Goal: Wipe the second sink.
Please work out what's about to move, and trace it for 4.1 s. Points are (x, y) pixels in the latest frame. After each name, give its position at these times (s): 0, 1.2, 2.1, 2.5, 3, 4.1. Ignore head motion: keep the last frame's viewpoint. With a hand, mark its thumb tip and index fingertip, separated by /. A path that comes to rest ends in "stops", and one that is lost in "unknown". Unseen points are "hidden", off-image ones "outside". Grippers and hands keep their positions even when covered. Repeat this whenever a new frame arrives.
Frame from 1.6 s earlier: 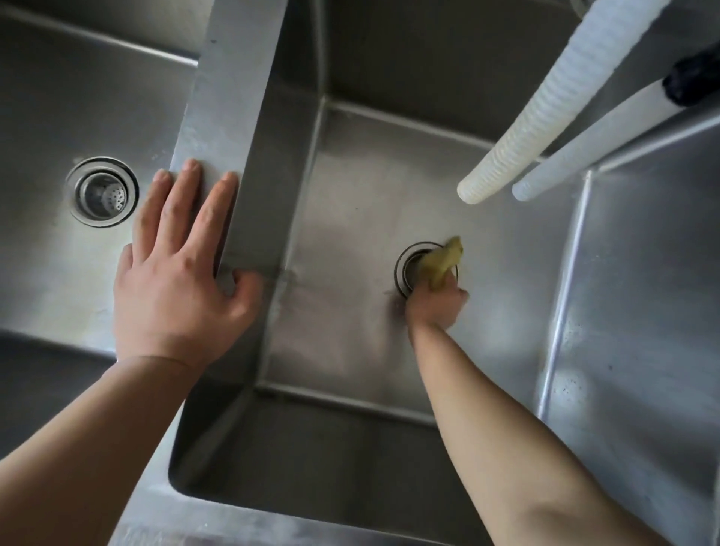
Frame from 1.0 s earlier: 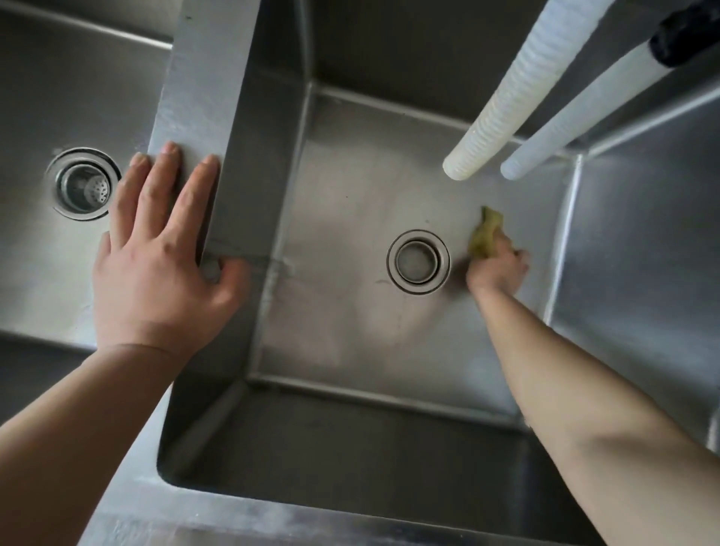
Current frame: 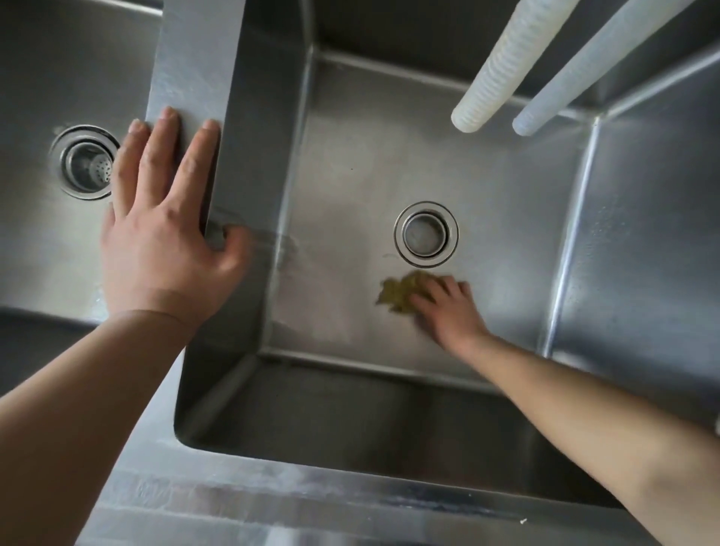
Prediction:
yellow cleaning cloth: (402, 292) (370, 128) (340, 138) (322, 151) (332, 65) (464, 204)
left hand: (234, 223)/(201, 123) (233, 220)/(204, 124) (226, 227)/(208, 130) (224, 226)/(211, 132) (220, 227)/(208, 134) (254, 245)/(256, 144)
right hand: (428, 330)/(414, 307) (363, 153)/(345, 133) (343, 172)/(325, 135) (358, 192)/(318, 162) (360, 108)/(331, 58) (485, 229)/(481, 197)

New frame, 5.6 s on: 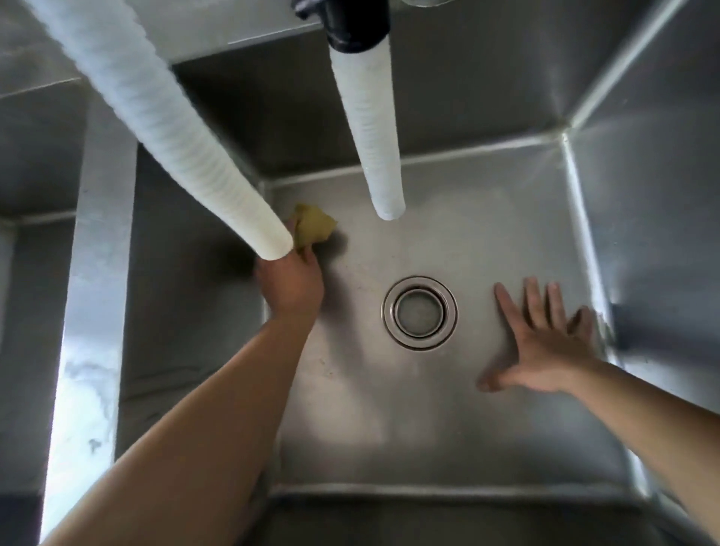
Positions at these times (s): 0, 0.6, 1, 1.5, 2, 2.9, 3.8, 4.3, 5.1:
yellow cleaning cloth: (312, 225) (390, 257) (426, 284) (469, 317) (372, 165) (550, 197) (512, 486) (549, 505) (588, 494)
left hand: (305, 248)/(291, 227) (376, 270)/(387, 250) unknown
right hand: (474, 384)/(505, 280) (479, 399)/(504, 283) (479, 399)/(503, 285) (481, 394)/(506, 281) (480, 389)/(507, 278) (478, 389)/(507, 277) (565, 407)/(559, 378) (634, 510)/(573, 446) (619, 440)/(603, 423)

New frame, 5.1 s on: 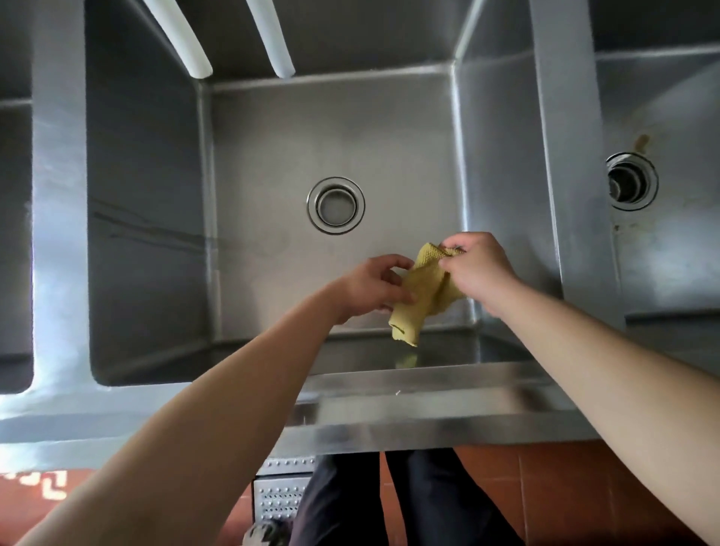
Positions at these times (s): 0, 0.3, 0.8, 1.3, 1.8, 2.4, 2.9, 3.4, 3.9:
yellow cleaning cloth: (422, 293) (444, 288) (448, 284) (440, 289) (338, 293) (320, 295) (290, 300) (224, 188) (237, 311)
left hand: (415, 298)/(419, 274) (424, 287)/(419, 269) (434, 314)/(458, 296) (412, 326)/(450, 316) (308, 318)/(339, 318) (106, 249)/(52, 185) (103, 268)/(57, 209) stops
right hand: (443, 259)/(435, 250) (442, 224)/(434, 198) (514, 239)/(539, 179) (527, 241)/(522, 193) (515, 260)/(502, 205) (346, 301)/(326, 293) (283, 324)/(269, 312) (210, 191)/(225, 175) (237, 327)/(227, 309)

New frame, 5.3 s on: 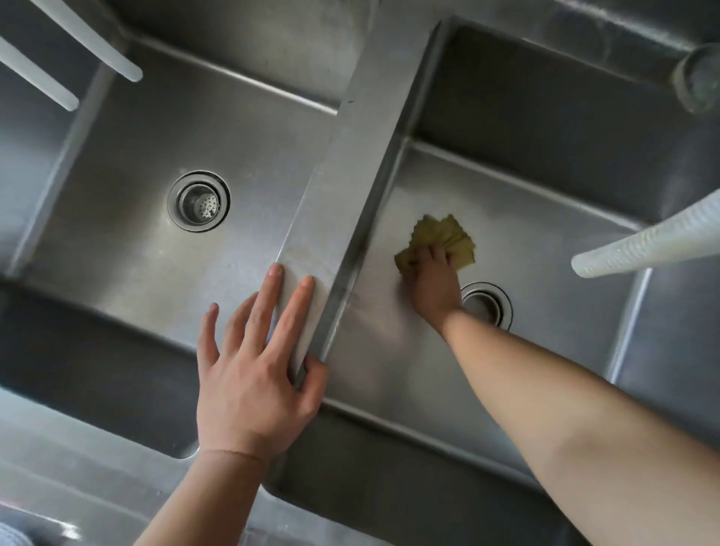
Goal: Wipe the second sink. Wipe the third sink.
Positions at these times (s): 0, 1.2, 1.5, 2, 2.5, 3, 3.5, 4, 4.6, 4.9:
yellow cleaning cloth: (435, 242) outside outside outside outside outside outside outside outside outside
left hand: (310, 363)/(303, 283) outside outside unknown
right hand: (411, 273)/(418, 251) outside outside outside outside outside outside outside outside outside

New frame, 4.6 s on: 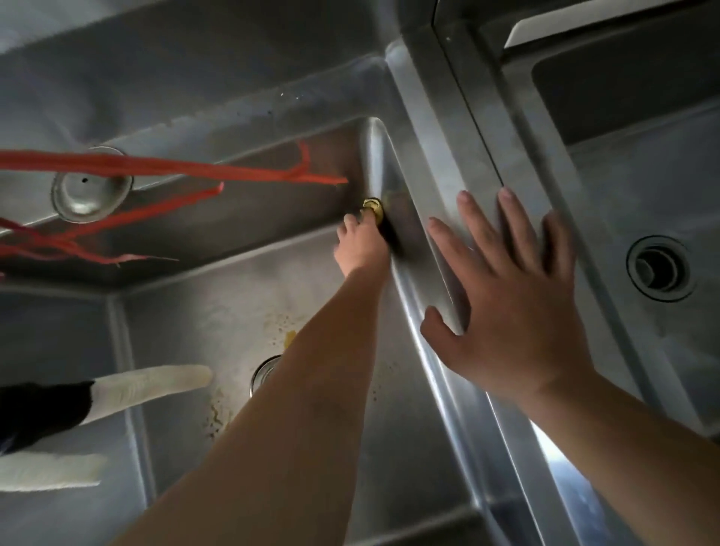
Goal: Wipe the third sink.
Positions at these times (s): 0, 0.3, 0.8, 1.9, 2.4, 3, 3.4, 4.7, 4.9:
yellow cleaning cloth: (372, 209) (375, 312) (354, 209) (362, 409) (415, 396) (356, 491) (267, 435) (352, 322) (333, 319)
left hand: (367, 234)/(367, 213) (385, 253)/(375, 283) (340, 234)/(348, 212) (353, 411)/(362, 402) (429, 422)/(435, 411) outside/(324, 541) (258, 476)/(274, 466) (201, 532)/(185, 489) (191, 545)/(166, 491)
right hand: (428, 305)/(440, 218) (429, 305)/(438, 220) (431, 304)/(442, 219) (431, 308)/(446, 215) (427, 309)/(439, 215) (428, 309)/(441, 221) (433, 328)/(450, 243) (364, 350)/(366, 330) (336, 350)/(340, 325)

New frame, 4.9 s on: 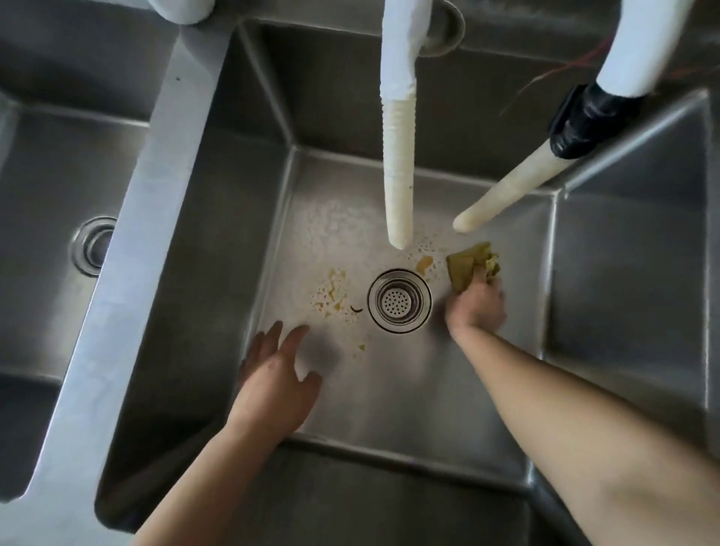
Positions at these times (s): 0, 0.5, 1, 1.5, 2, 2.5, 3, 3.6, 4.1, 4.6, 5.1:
yellow cleaning cloth: (472, 265) (411, 242) (393, 227) (341, 229) (299, 169) (303, 378) (289, 253) (315, 431) (324, 280) (341, 418) (338, 304)
left hand: (314, 370)/(303, 320) (220, 286)/(205, 196) (202, 270)/(180, 185) (204, 272)/(187, 191) (198, 267)/(178, 181) (202, 269)/(177, 178) (186, 254)/(174, 178) (190, 259)/(175, 178) (190, 261)/(173, 178) (204, 264)/(175, 178) (203, 268)/(174, 179)
right hand: (462, 292)/(474, 274) (433, 253)/(425, 237) (396, 252)/(409, 232) (352, 251)/(354, 230) (303, 202)/(308, 172) (315, 411)/(308, 384) (302, 276)/(298, 252) (318, 415)/(320, 408) (352, 287)/(336, 279) (355, 429)/(345, 413) (352, 328)/(349, 305)

